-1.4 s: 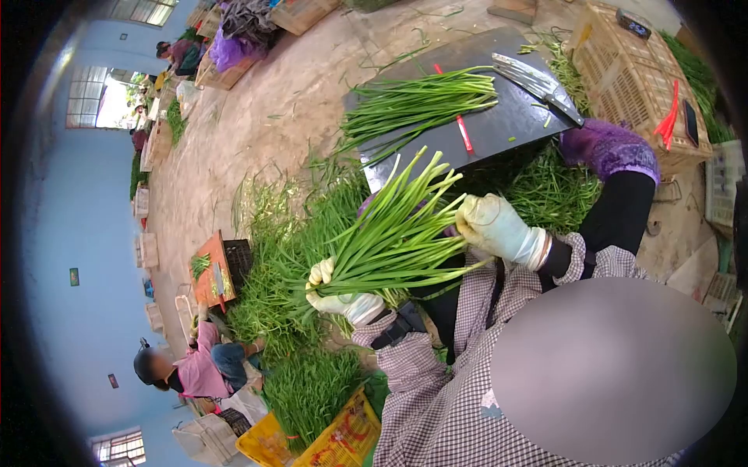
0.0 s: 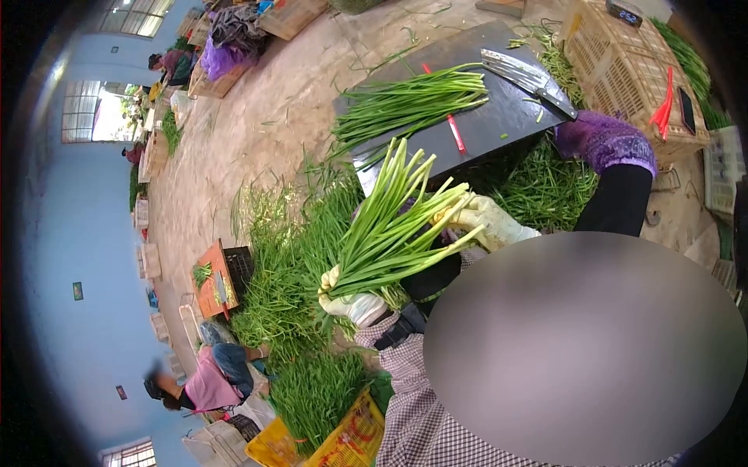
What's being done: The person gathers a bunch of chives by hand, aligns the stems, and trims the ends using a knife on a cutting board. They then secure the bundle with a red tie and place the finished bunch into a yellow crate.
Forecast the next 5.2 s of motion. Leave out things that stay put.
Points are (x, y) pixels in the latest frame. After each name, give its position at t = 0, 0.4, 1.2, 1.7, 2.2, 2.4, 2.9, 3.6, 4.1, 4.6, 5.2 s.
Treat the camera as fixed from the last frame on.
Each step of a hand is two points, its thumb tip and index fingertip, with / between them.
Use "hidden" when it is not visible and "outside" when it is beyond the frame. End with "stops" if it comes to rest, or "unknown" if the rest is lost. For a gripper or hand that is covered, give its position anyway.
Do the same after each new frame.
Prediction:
bunch of green chives: (386, 233) (388, 232) (390, 229) (387, 227) (381, 227) (380, 224) (380, 216) (378, 223) (366, 224) (378, 223) (376, 222)
left hand: (316, 291)/(326, 288) (318, 287)/(329, 284) (324, 282)/(333, 280) (326, 278)/(333, 267) (326, 280)/(336, 266) (328, 277)/(334, 263) (339, 270)/(338, 266) (345, 270)/(336, 269) (350, 265)/(332, 270) (352, 266)/(336, 271) (346, 270)/(338, 268)
right hand: (446, 226)/(436, 222) (440, 243)/(428, 232) (503, 168)/(494, 182) (502, 222)/(501, 211) (456, 220)/(457, 205) (420, 243)/(416, 231) (522, 218)/(519, 206) (498, 232)/(493, 225) (387, 246)/(391, 237) (511, 230)/(501, 224) (504, 218)/(502, 230)

